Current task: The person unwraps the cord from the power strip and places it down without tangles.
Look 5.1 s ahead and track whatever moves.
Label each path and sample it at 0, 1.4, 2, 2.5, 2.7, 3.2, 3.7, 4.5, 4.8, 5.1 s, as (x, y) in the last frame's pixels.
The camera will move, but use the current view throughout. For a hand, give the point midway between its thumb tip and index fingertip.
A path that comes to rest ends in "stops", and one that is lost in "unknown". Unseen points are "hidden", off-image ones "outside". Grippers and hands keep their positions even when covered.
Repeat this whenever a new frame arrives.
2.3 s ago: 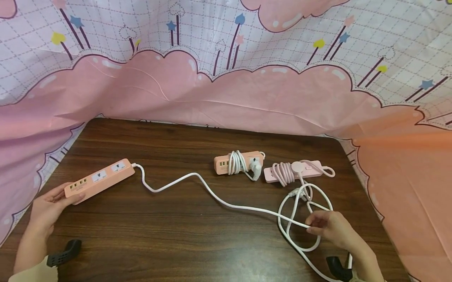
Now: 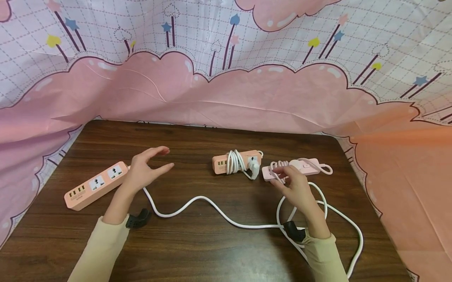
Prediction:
left hand: (174, 158) (226, 165) (227, 165) (226, 162) (226, 162) (225, 160) (223, 159) (225, 163) stops
right hand: (275, 176) (256, 164) (255, 163) (257, 160) (258, 158) (261, 153) (262, 145) (260, 151) stops

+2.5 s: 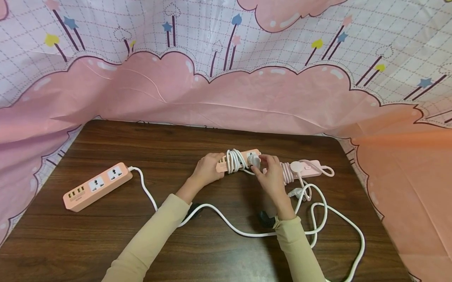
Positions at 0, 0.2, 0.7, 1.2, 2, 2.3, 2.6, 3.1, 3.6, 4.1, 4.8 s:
right hand: (258, 162) (259, 160) (262, 155) (263, 147) (261, 153) (261, 154) (262, 154) (262, 155) (263, 158) (262, 159) (261, 167)

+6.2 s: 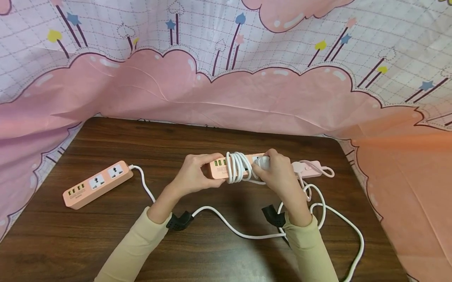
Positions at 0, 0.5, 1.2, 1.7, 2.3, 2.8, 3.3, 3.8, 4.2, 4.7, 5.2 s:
peach power strip with white cord: (239, 167) (239, 167) (240, 166) (239, 164) (231, 153) (234, 156) (239, 162) (241, 171) (229, 157) (220, 138) (229, 139)
left hand: (227, 169) (227, 170) (226, 167) (227, 167) (219, 159) (218, 159) (222, 165) (221, 170) (211, 160) (200, 143) (208, 142)
right hand: (263, 163) (263, 163) (263, 161) (262, 159) (263, 155) (247, 184) (240, 190) unknown

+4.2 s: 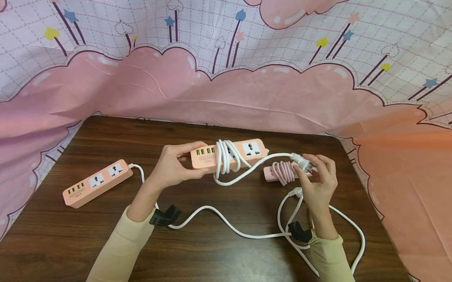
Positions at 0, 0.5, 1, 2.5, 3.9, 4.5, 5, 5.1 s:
peach power strip with white cord: (229, 156) (220, 136) (229, 137) (238, 160) (221, 138) (220, 148) (215, 154) (216, 157)
left hand: (211, 159) (200, 141) (208, 141) (215, 160) (198, 142) (197, 151) (192, 154) (193, 156)
right hand: (300, 162) (276, 208) (266, 214) (267, 160) (282, 183) (301, 156) (326, 155) (325, 155)

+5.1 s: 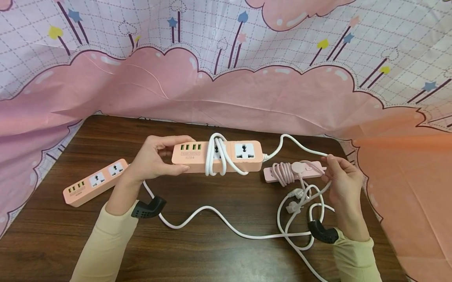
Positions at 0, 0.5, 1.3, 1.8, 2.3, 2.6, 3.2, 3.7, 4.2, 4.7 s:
peach power strip with white cord: (218, 157) (215, 163) (203, 149) (192, 139) (201, 145) (205, 148) (209, 148) (218, 151) (217, 153) (216, 165)
left hand: (194, 155) (193, 160) (183, 151) (172, 143) (181, 147) (185, 148) (189, 150) (197, 153) (195, 154) (194, 160)
right hand: (326, 156) (357, 153) (415, 167) (381, 177) (346, 197) (337, 213) (322, 208) (260, 172) (231, 169) (256, 145)

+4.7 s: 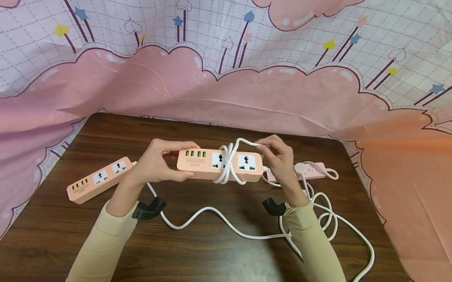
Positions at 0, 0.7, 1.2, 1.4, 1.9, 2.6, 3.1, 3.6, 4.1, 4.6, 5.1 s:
peach power strip with white cord: (220, 164) (212, 149) (206, 160) (205, 153) (198, 142) (144, 142) (109, 140) (103, 144) (109, 147) (116, 153) (115, 154)
left hand: (198, 160) (190, 150) (188, 157) (187, 154) (178, 145) (128, 148) (97, 148) (93, 151) (99, 155) (103, 160) (103, 162)
right hand: (260, 146) (263, 168) (311, 135) (324, 145) (318, 157) (360, 162) (329, 179) (278, 220) (268, 228) (261, 226) (257, 229)

